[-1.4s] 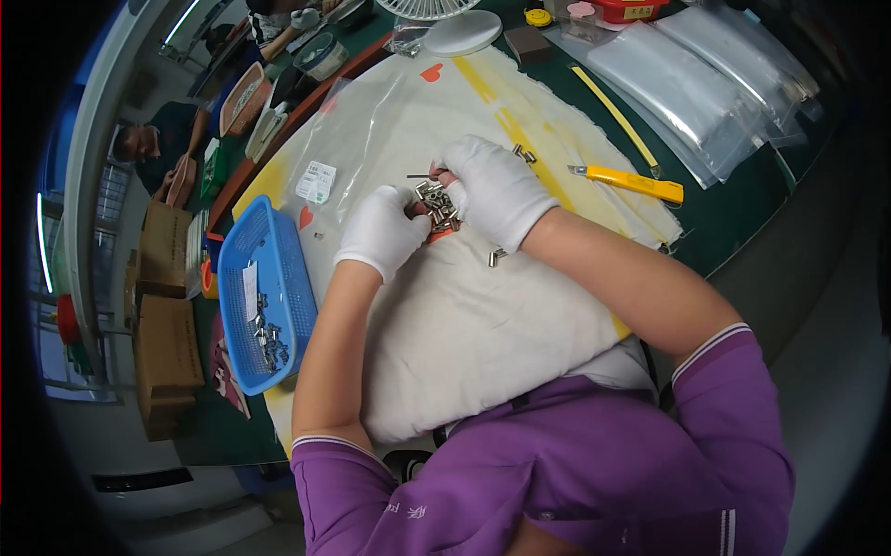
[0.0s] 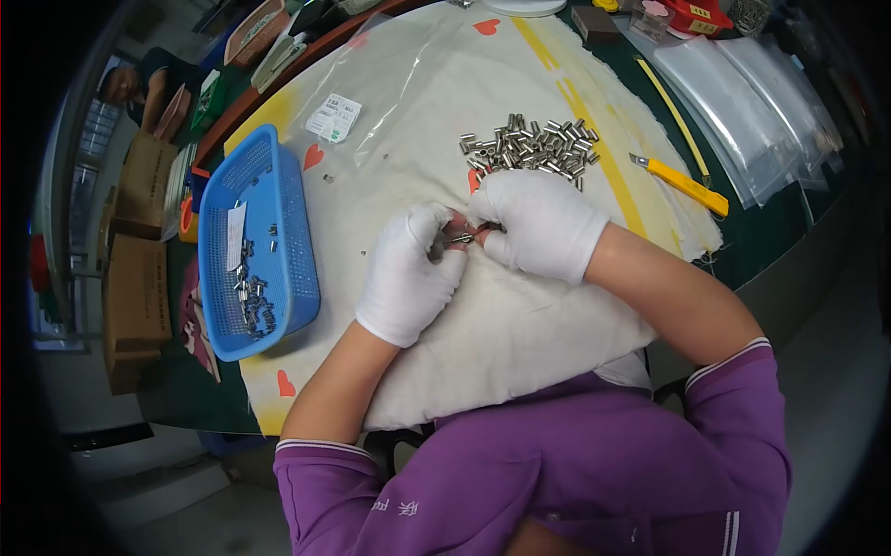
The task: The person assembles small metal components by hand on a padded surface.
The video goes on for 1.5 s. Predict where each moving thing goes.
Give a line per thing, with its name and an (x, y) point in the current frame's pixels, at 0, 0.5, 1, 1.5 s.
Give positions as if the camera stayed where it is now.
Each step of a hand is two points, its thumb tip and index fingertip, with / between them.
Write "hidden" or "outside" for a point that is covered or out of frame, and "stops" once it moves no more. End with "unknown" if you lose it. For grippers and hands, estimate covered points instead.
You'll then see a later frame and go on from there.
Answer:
left hand: (457, 251)/(454, 230) (439, 244)/(433, 237) (444, 243)/(435, 236) (446, 250)/(437, 236)

